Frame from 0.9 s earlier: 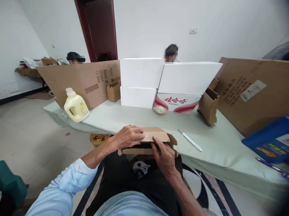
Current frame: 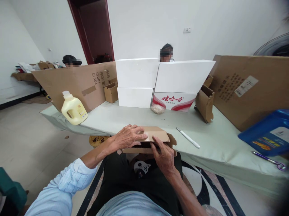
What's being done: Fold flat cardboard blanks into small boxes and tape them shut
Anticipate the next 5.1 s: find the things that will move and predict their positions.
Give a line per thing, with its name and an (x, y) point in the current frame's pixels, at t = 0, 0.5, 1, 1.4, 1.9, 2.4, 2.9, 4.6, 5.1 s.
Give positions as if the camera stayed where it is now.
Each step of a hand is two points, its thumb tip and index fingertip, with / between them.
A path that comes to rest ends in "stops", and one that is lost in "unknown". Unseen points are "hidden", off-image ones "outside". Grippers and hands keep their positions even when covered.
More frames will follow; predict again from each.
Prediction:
small brown cardboard box: (148, 141) (149, 141) (148, 141) (147, 141) (145, 136) (144, 133) (143, 133) (145, 127) (148, 135)
left hand: (139, 143)/(146, 137) (140, 144)/(148, 142) (139, 144)/(143, 138) (138, 142)/(144, 136) (136, 129)/(139, 125) (135, 142)/(139, 126) (129, 122)/(132, 123) (120, 144)/(130, 135) (126, 142)/(134, 138)
right hand: (153, 143)/(151, 135) (154, 144)/(152, 136) (153, 144)/(151, 136) (153, 143)/(151, 135) (151, 139)/(148, 136) (149, 128)/(149, 133) (148, 140)/(148, 142) (148, 115)/(156, 120) (147, 122)/(153, 123)

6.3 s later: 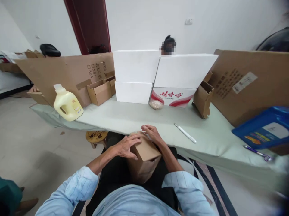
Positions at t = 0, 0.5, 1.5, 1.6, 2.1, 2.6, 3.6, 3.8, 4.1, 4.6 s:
small brown cardboard box: (144, 157) (137, 161) (134, 121) (135, 121) (136, 125) (136, 126) (137, 125) stops
white utility knife: (186, 133) (186, 133) (179, 126) (176, 125) (150, 123) (148, 125) (148, 123) (158, 122) (171, 126) (176, 132)
left hand: (137, 161)/(142, 144) (128, 162)/(149, 149) (124, 131)/(117, 111) (123, 129)/(119, 112) (125, 134)/(123, 120) (126, 138)/(125, 122) (126, 137)/(128, 125) (124, 136)/(126, 123) (124, 135)/(126, 119) (126, 132)/(127, 118)
right hand: (142, 126)/(141, 129) (148, 153)/(143, 157) (181, 129)/(180, 129) (177, 126)/(175, 126) (155, 123)/(151, 124) (153, 124)/(150, 126) (152, 122)/(155, 125) (162, 120)/(160, 120) (174, 126)/(173, 127) (143, 125)/(141, 121)

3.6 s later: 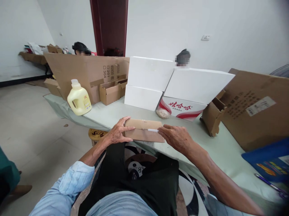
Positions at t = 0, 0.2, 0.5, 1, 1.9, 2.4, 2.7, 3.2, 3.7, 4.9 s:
small brown cardboard box: (144, 130) (142, 130) (143, 129) (142, 129) (142, 127) (142, 128) (142, 128) (142, 128) (142, 128) (138, 126)
white utility knife: (157, 131) (167, 131) (177, 137) (183, 145) stops
strip of clear tape: hidden hidden hidden (143, 123) (143, 123) hidden hidden hidden hidden (135, 114)
left hand: (131, 140)/(134, 129) (129, 139)/(133, 127) (129, 138)/(133, 122) (131, 135)/(134, 121) (136, 123)/(138, 118) (140, 124)/(141, 122) (143, 122)/(141, 125) (142, 120)/(142, 123) (143, 123)/(142, 126) (137, 108)/(134, 110)
right hand: (160, 130)/(162, 134) (170, 130)/(168, 130) (181, 138)/(179, 139) (150, 132)/(149, 128) (147, 131)/(147, 127) (147, 129)/(147, 121) (147, 129)/(146, 122) (147, 130)/(146, 122) (147, 130)/(146, 122) (146, 129)/(144, 120)

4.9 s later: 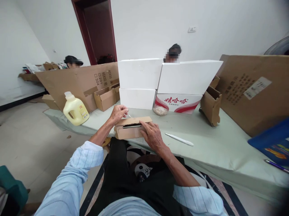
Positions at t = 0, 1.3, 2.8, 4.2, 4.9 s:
strip of clear tape: (128, 116) (135, 126) (135, 124) (133, 126) (133, 126)
left hand: (129, 110)/(127, 112) (136, 127)/(138, 129) (134, 121)/(137, 122) (131, 120)/(132, 124) (133, 122)/(133, 125)
right hand: (141, 129)/(138, 121) (141, 123)/(137, 116) (140, 120)/(136, 114) stops

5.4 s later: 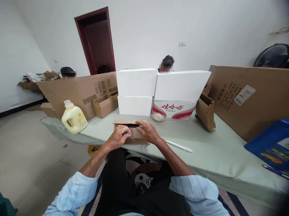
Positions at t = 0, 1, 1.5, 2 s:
small brown cardboard box: (132, 132) (131, 138) (131, 140) (135, 143)
strip of clear tape: (131, 136) (131, 124) (153, 117) (161, 116)
left hand: (129, 134)/(129, 137) (133, 121)/(130, 121) (153, 115)/(149, 112) (161, 115)/(158, 113)
right hand: (137, 128)/(134, 122) (139, 137)/(135, 130) (138, 140)/(135, 133) (139, 146)/(135, 140)

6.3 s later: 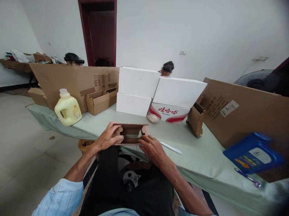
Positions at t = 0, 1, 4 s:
left hand: (121, 137)/(123, 127) (117, 142)/(114, 125) (110, 118)/(109, 113)
right hand: (142, 146)/(139, 144) (148, 141)/(156, 127) unknown

